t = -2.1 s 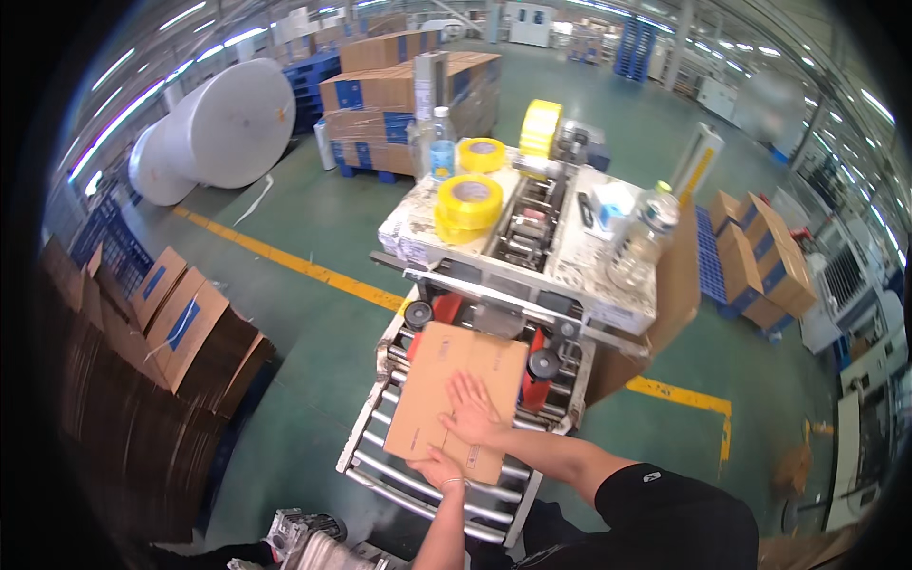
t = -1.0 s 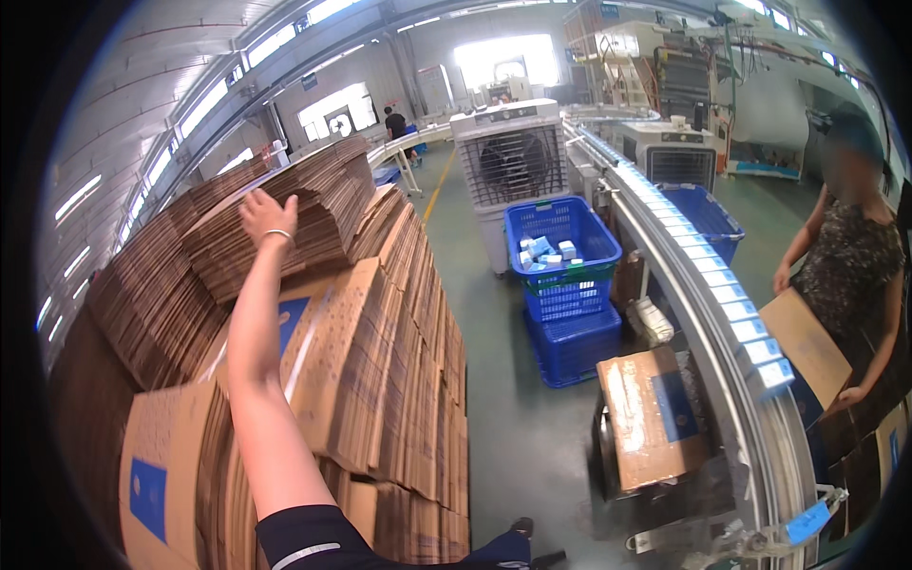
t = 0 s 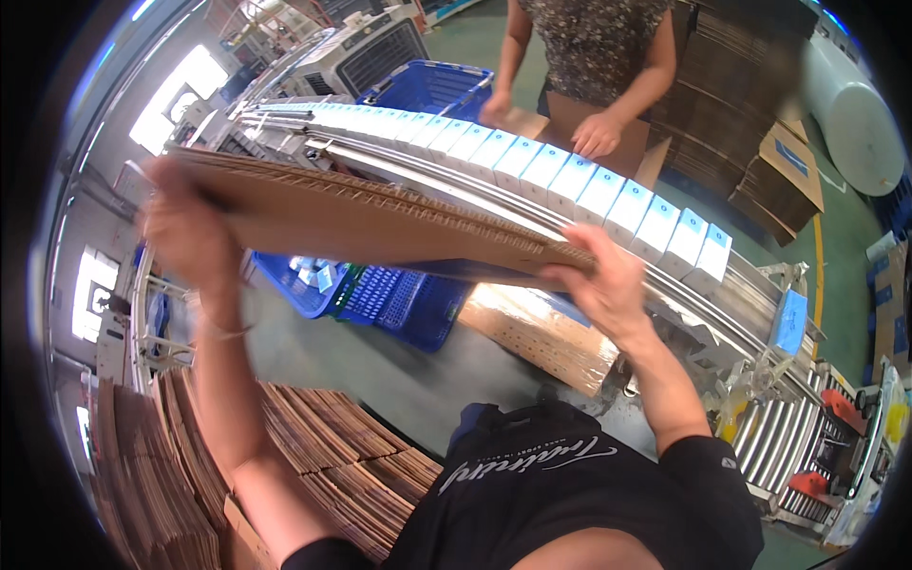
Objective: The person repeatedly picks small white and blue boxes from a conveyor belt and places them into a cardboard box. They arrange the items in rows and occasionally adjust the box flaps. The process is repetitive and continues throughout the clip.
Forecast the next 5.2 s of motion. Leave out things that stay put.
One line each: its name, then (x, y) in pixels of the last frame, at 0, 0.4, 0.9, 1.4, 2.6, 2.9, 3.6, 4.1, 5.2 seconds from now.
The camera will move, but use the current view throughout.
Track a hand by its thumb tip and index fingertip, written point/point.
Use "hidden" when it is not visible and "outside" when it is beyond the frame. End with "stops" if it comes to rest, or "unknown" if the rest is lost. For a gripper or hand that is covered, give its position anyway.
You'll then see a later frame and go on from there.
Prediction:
brown cardboard box: (378, 221) (504, 253) (482, 282) (482, 268) (501, 308) (514, 305) (474, 311) stops
row of white and blue packs: (656, 228) (656, 228) (656, 228) (656, 228) (656, 228) (656, 228) (606, 197) (524, 173) (484, 347)
left hand: (181, 172)/(207, 151) (477, 276)/(476, 241) (464, 317)/(464, 305) (471, 240)/(477, 228) (412, 260)/(410, 257) (442, 275)/(430, 249) (581, 187)/(551, 170) (451, 220)/(416, 153) (449, 320)/(445, 325)
right hand: (547, 271)/(569, 231) (526, 272)/(554, 239) (518, 281)/(564, 282) (539, 305)/(576, 274) (601, 350)/(595, 349) (620, 328)/(631, 318) (652, 229)/(673, 245) (568, 245)/(639, 227) (525, 383)/(527, 386)

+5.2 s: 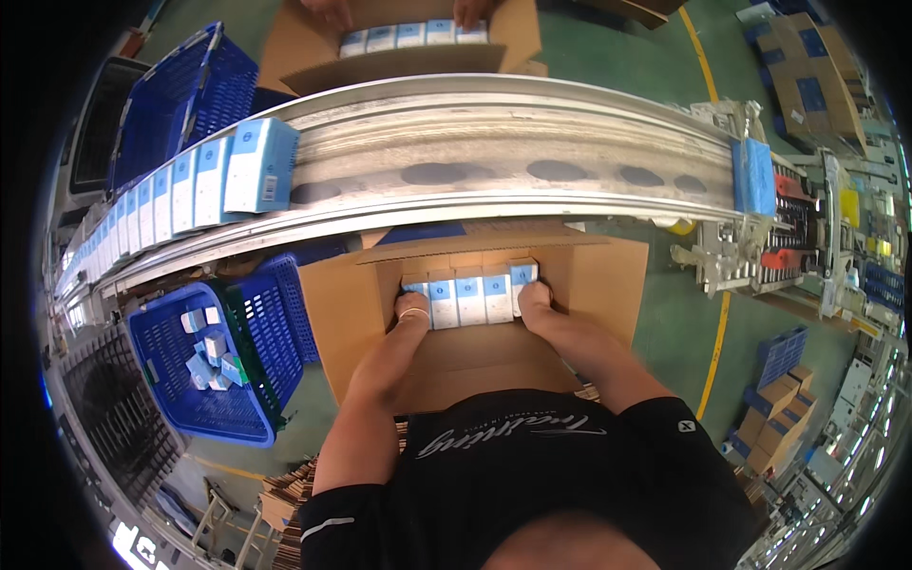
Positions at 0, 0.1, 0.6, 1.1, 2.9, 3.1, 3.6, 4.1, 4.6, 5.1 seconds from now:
white and blue pack: hidden hidden hidden (523, 298) (522, 301) (530, 299) (412, 348) (425, 348) (533, 297) (521, 305)
left hand: (420, 302)/(418, 307) (431, 305)/(428, 308) (385, 293)/(353, 264) (383, 293)/(350, 263) (381, 296)/(353, 269) (388, 297)/(355, 267) (380, 385)/(345, 273) (434, 353)/(361, 277) (485, 297)/(479, 275) (481, 292)/(481, 277)
right hand: (528, 302)/(530, 302) (523, 298)/(527, 297) (503, 274)/(508, 271) (526, 290)/(523, 288) (517, 278)/(516, 279) (526, 270)/(522, 269) (465, 377)/(478, 346) (476, 375)/(482, 309) (523, 306)/(531, 261) (513, 309)/(513, 270)

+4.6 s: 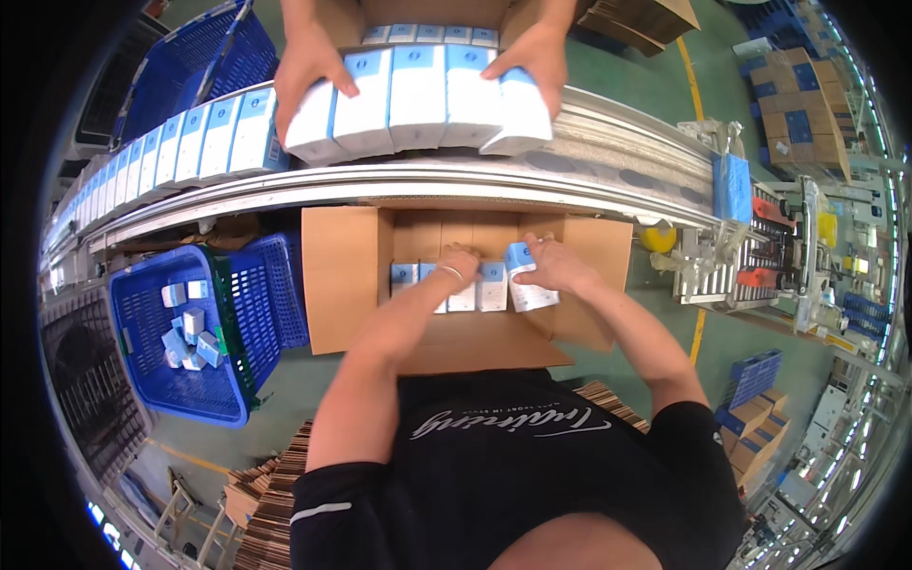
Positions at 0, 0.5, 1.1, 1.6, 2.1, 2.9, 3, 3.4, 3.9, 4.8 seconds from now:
white and blue pack: (530, 276) (509, 294) stops
row of white and blue packs: hidden hidden hidden (170, 159) (311, 117) (461, 271) (457, 267) (451, 252) (453, 240) (453, 240)
row of white and blue packs: hidden hidden hidden hidden hidden hidden hidden hidden (162, 161) (445, 137)
left hand: (478, 280)/(473, 259) (471, 278)/(472, 265) (371, 244)/(342, 229) (154, 168)/(142, 179) (246, 118)/(215, 131) (415, 288)/(361, 252) (415, 281)/(363, 248) (424, 246)/(421, 247) (195, 150)/(183, 150) (357, 218)/(257, 182)
right hand: (521, 284)/(530, 244) (501, 297)/(504, 260) (482, 284)/(483, 267) (487, 148)/(486, 144) (444, 117)/(473, 105) (523, 290)/(562, 257) (513, 281)/(552, 252) (489, 257)/(501, 241) (452, 202)/(446, 182) (540, 204)/(609, 151)

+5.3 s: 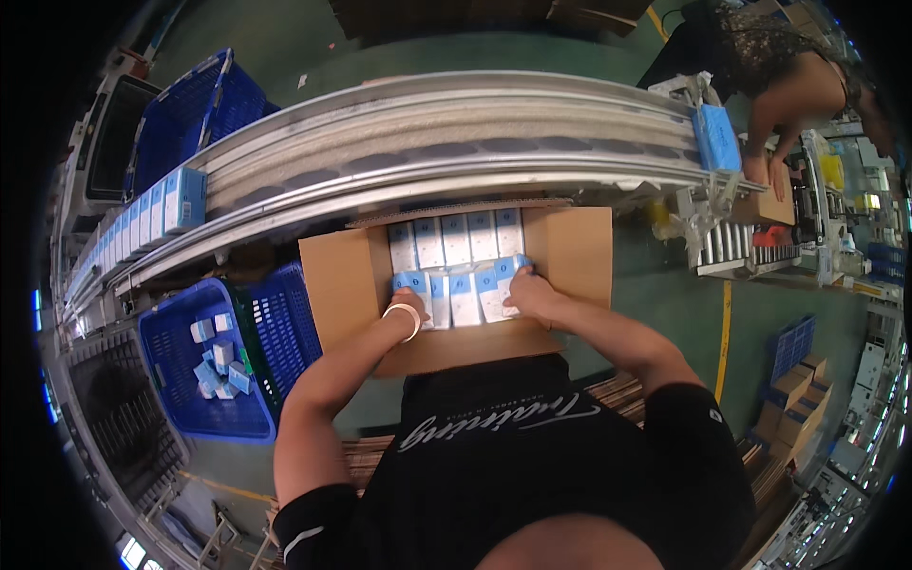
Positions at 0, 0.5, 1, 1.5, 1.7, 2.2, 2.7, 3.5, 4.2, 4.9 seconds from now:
row of white and blue packs: (460, 295) (426, 300) stops
white and blue pack: hidden (430, 300) (427, 263) (408, 277) (405, 279) (399, 286) (388, 282) (158, 377) hidden hidden
white and blue pack: hidden hidden hidden hidden hidden (244, 174) (244, 174) (388, 124) (479, 282) (478, 296)
row of white and blue packs: hidden hidden hidden hidden hidden hidden hidden (263, 158) (263, 158) (413, 114)
left hand: (413, 321)/(397, 300) (430, 295)/(414, 289) (447, 304)/(369, 231) (439, 320)/(359, 253) (440, 321)/(357, 253) (429, 317)/(342, 257) (438, 342)/(340, 259) (207, 324)/(188, 327) (453, 302)/(454, 269) (363, 125)/(314, 133)
right hand: (512, 299)/(526, 274) (492, 279)/(497, 267) (479, 294)/(503, 250) (451, 273)/(462, 251) (452, 265)/(460, 257) (439, 265)/(454, 265) (432, 248)/(444, 265) (385, 118)/(418, 87) (482, 289)/(486, 253) (481, 108)/(517, 86)

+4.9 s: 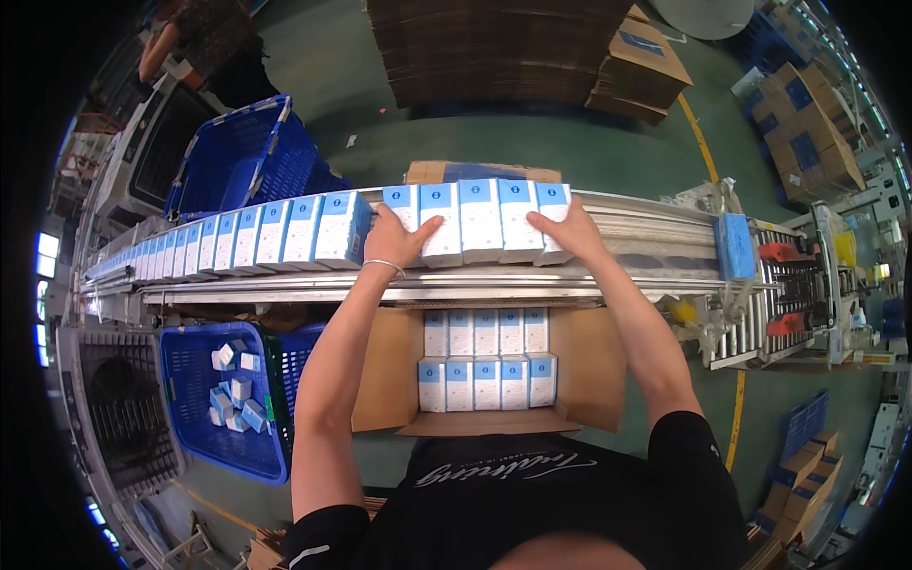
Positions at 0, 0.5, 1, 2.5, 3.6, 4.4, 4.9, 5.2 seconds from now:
brown cardboard box: (487, 368) (487, 368) (487, 368) (487, 368) (487, 368) (480, 382) (524, 370) (660, 390)
row of white and blue packs: (477, 218) (488, 358) (487, 336) (489, 338) hidden hidden hidden hidden
row of white and blue packs: (274, 234) (274, 234) (274, 234) (481, 400) (486, 403) (486, 403) hidden hidden
row of white and blue packs: hidden hidden hidden (278, 235) (485, 346) (487, 343) hidden hidden
left hand: (434, 222)/(384, 217) (448, 363)/(404, 342) (454, 357)/(448, 344) (284, 259)/(269, 262) (438, 365)/(404, 343) (452, 351)/(467, 323) (400, 345)/(403, 349) (547, 343)/(555, 347)
right hand: (538, 221)/(568, 200) (538, 365)/(579, 334) (518, 365)/(529, 330) (546, 401)/(561, 387) (550, 367)/(573, 334) (516, 433)/(516, 393) (607, 347)/(604, 350) (704, 389)/(697, 397)

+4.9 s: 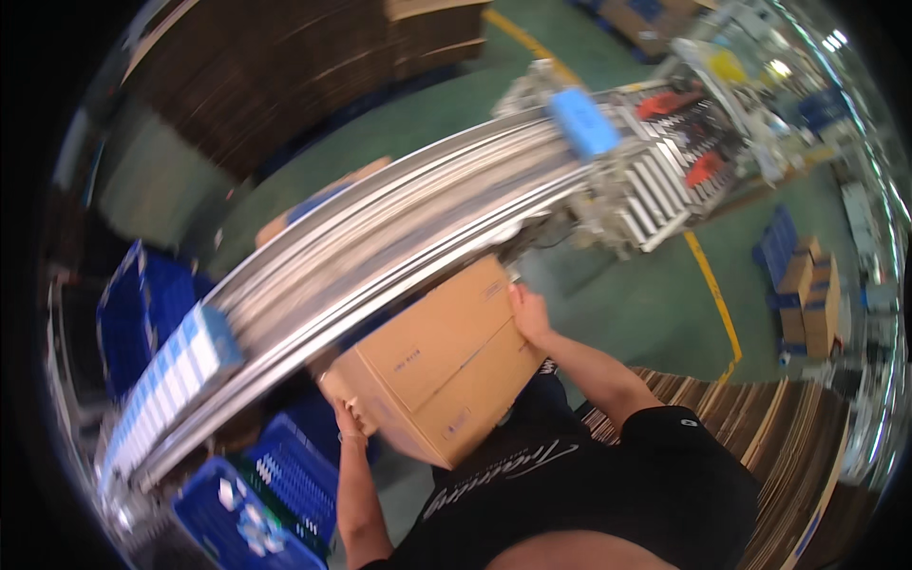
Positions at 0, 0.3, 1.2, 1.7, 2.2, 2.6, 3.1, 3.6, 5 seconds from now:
brown cardboard box: (435, 363) (585, 306) (684, 113) (717, 140) (766, 190) (766, 190) hidden hidden hidden
brown cardboard box: hidden hidden hidden hidden hidden outside (340, 442) (360, 451) (315, 436)
left hand: (334, 398)/(342, 397) (460, 317)/(474, 315) (663, 133)/(647, 130) (589, 398)/(581, 398) unknown
right hand: (510, 293)/(512, 296) (645, 274)/(643, 284) (673, 125)/(677, 115) (670, 217)/(662, 208) (594, 328)/(599, 320) (426, 487)/(393, 478) (387, 350)/(347, 294) (458, 494)/(434, 453) (449, 339)/(451, 309)

